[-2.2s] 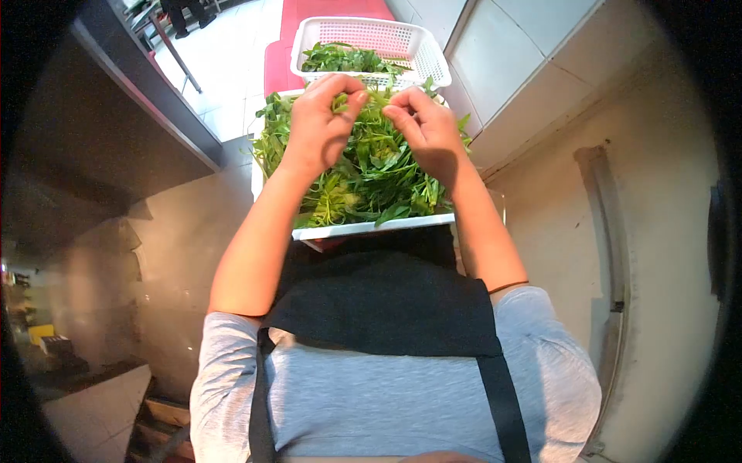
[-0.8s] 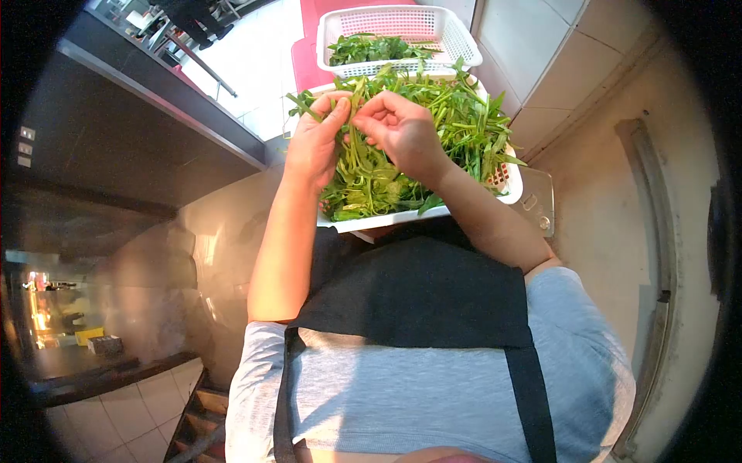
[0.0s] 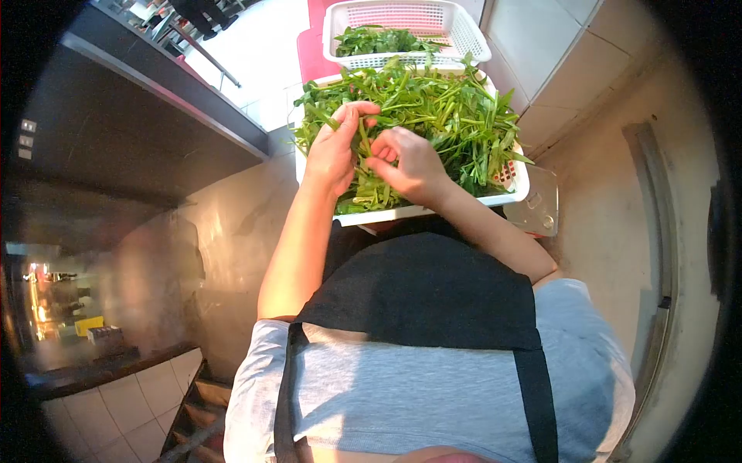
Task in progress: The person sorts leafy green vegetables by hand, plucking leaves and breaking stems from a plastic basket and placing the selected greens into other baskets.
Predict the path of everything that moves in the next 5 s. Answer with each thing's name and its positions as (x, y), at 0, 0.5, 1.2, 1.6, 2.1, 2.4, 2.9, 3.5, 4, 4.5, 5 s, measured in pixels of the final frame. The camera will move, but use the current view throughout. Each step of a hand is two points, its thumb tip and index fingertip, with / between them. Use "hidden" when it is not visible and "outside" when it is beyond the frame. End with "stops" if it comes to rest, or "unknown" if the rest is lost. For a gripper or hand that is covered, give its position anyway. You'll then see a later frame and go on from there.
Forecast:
bunch of leafy green stems: (362, 150) (343, 153) (317, 146) (340, 168) (342, 176) (340, 173) (362, 166) (342, 179) stops
left hand: (350, 108)/(370, 108) (306, 109)/(337, 91) (293, 94)/(309, 85) (300, 132)/(328, 136) (313, 146)/(334, 149) (311, 146)/(332, 149) (381, 146)/(379, 125) (318, 152)/(335, 153) (317, 153)/(332, 154) (338, 161)/(341, 159) (331, 164)/(339, 167)
right hand: (378, 157)/(385, 148) (351, 161)/(353, 149) (436, 89)/(430, 85) (397, 105)/(395, 97) (428, 37)/(426, 33) (479, 35)/(474, 29) (384, 156)/(382, 134) (424, 41)/(415, 35) (411, 141)/(402, 125) (464, 60)/(461, 51) (394, 163)/(372, 139)

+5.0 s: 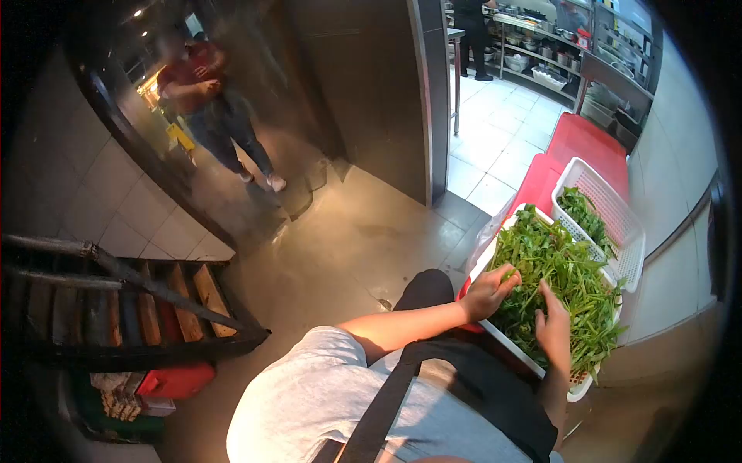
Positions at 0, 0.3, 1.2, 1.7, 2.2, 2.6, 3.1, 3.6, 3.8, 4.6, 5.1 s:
bunch of leafy green stems: (510, 295) (510, 298) (509, 304) (510, 305) (511, 306) (523, 305) (537, 312) (539, 264) (541, 265) (562, 269) (558, 276)
left hand: (517, 278)/(516, 283) (517, 279)/(517, 284) (511, 276)/(513, 282) (511, 275)/(513, 281) (511, 275)/(513, 281) (534, 269)/(537, 267) (563, 287)/(568, 261) (564, 225)/(562, 231) (557, 241)/(560, 230) (593, 236)/(598, 245) (588, 243)/(596, 242)
right hand: (541, 312)/(544, 286) (531, 320)/(532, 299) (609, 322)/(613, 317) (607, 299)/(609, 296) (660, 278)/(658, 271) (653, 261)/(651, 256) (683, 255)/(680, 249) (655, 242)/(651, 239) (647, 243)/(643, 241) (609, 242)/(608, 235) (583, 256)/(585, 253)

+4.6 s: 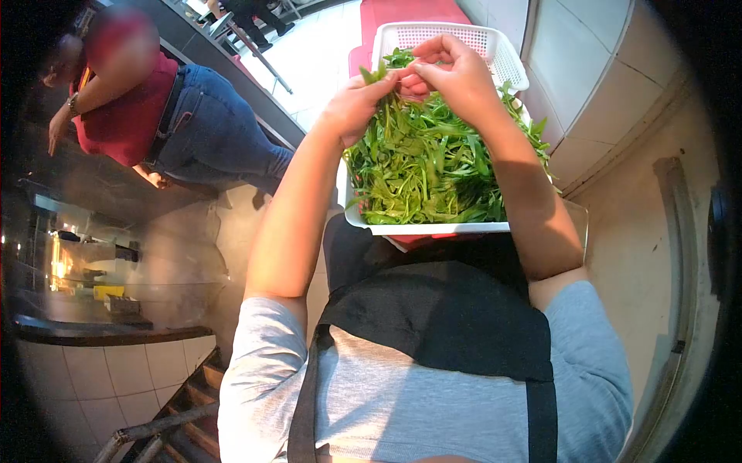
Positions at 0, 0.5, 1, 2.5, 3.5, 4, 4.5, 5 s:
bunch of leafy green stems: (394, 127) (396, 137) (394, 150) (366, 165) (395, 199) (397, 201) (394, 197) (403, 155)
left hand: (396, 74)/(417, 75) (395, 83)/(412, 75) (391, 102)/(414, 80) (376, 122)/(387, 116) (416, 194)/(419, 182) (374, 175)/(380, 170) (374, 170)/(381, 164) (423, 134)/(413, 121)
right hand: (416, 62)/(412, 59) (403, 98)/(406, 94) (397, 120)/(395, 116) (498, 98)/(497, 80) (465, 171)/(464, 168) (502, 152)/(501, 144) (521, 127)/(510, 112) (482, 105)/(478, 95)

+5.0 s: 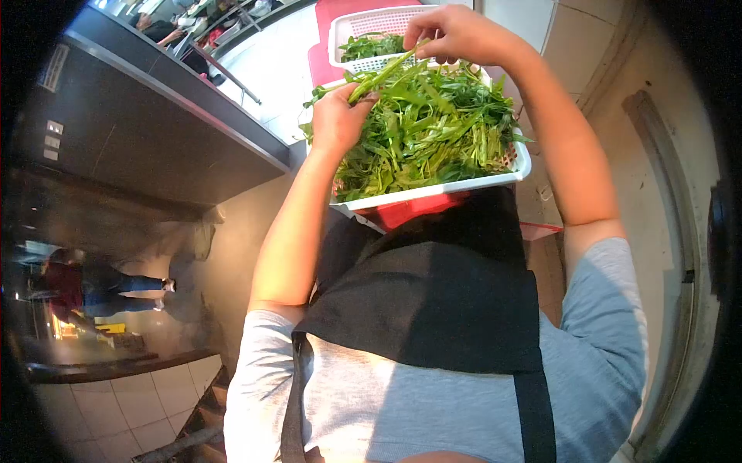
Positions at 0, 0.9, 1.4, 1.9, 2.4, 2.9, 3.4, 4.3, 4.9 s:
bunch of leafy green stems: (362, 122) (349, 122) (344, 119) (309, 114) (321, 134) (315, 127) (329, 113) (310, 123) (364, 113)
left hand: (377, 97)/(367, 89) (373, 83)/(367, 76) (326, 54)/(331, 57) (260, 82)/(274, 77) (296, 100)/(307, 100) (289, 91)/(301, 88) (303, 57)/(315, 56) (279, 83)/(290, 81) (366, 67)/(356, 64)
right hand: (424, 54)/(420, 47) (402, 39)/(398, 40) (393, 59)/(391, 52) (501, 85)/(500, 74) (397, 74)/(394, 73) (388, 32)/(382, 36) (383, 76)/(380, 69) (396, 31)/(388, 22) (376, 68)/(366, 61)

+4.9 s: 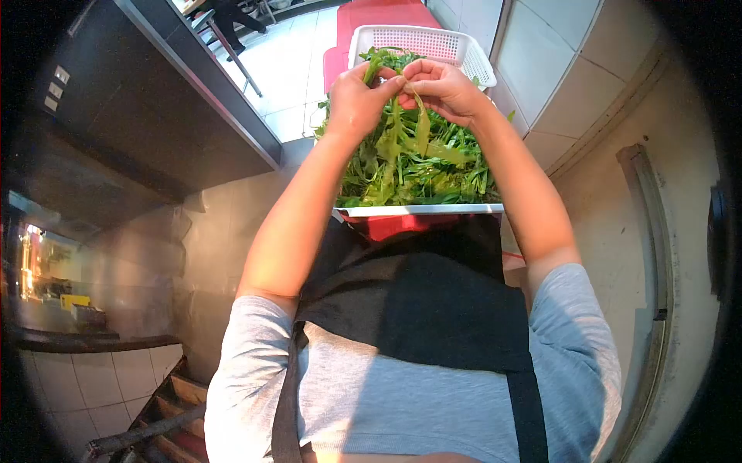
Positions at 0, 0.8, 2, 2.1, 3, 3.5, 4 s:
bunch of leafy green stems: (386, 125) (368, 118) (393, 63) (391, 64) (384, 61) stops
large clump of leafy greens: (429, 141) (429, 141) (429, 141) (429, 141) (342, 122) (349, 125) (393, 57)
left hand: (399, 82)/(388, 76) (347, 70)/(359, 71) (352, 153)/(332, 116) (353, 154)/(333, 117) (314, 157)/(309, 131) (318, 158)/(314, 127) (317, 160)/(311, 124)
right hand: (409, 84)/(400, 75) (371, 107)/(374, 87) (371, 65)/(383, 61) (373, 62)/(383, 62) (339, 148)/(330, 111) (367, 138)/(356, 116) (434, 52)/(432, 38)

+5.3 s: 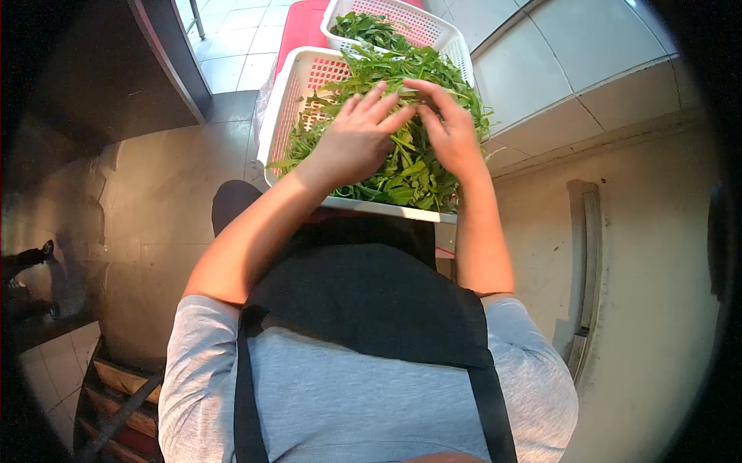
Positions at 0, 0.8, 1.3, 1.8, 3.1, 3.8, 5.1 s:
small bunch of leafy green sprigs: hidden (440, 118) (454, 98) (396, 103) (303, 124) (418, 52) (284, 55)
left hand: (384, 131)/(406, 111) (337, 165)/(347, 151) (338, 164)/(346, 149) (417, 75)/(426, 72) (290, 103)/(304, 110) (444, 42)/(441, 29) outside
right hand: (424, 109)/(415, 84) (473, 103)/(474, 90) (463, 77)/(464, 70) (406, 106)/(397, 101) outside (514, 17)/(497, 3) (346, 176)/(341, 168)

